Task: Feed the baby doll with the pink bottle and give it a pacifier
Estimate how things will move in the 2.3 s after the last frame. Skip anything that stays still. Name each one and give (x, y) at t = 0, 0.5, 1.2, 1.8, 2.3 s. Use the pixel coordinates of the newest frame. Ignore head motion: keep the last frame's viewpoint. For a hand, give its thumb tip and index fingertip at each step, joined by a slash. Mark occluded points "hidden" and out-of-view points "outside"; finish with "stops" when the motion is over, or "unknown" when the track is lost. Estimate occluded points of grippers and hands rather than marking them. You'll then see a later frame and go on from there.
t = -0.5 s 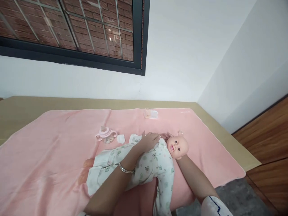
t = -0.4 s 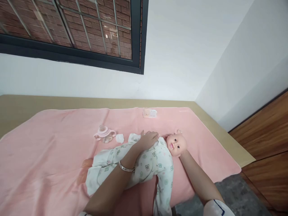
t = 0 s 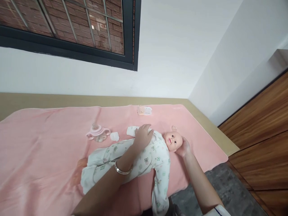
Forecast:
pink baby bottle with handles: (98, 134) (98, 134) (98, 134) (97, 138) (151, 123)
clear bottle cap: (174, 128) (175, 128) (99, 126) hidden hidden
left hand: (152, 131)/(152, 127) (134, 191)/(141, 183) (139, 213)/(144, 194) (142, 212)/(146, 193) (139, 210)/(145, 192)
right hand: (179, 137)/(172, 136) (176, 129)/(175, 125) (98, 128)/(93, 121) (95, 140)/(95, 135) (149, 124)/(148, 119)

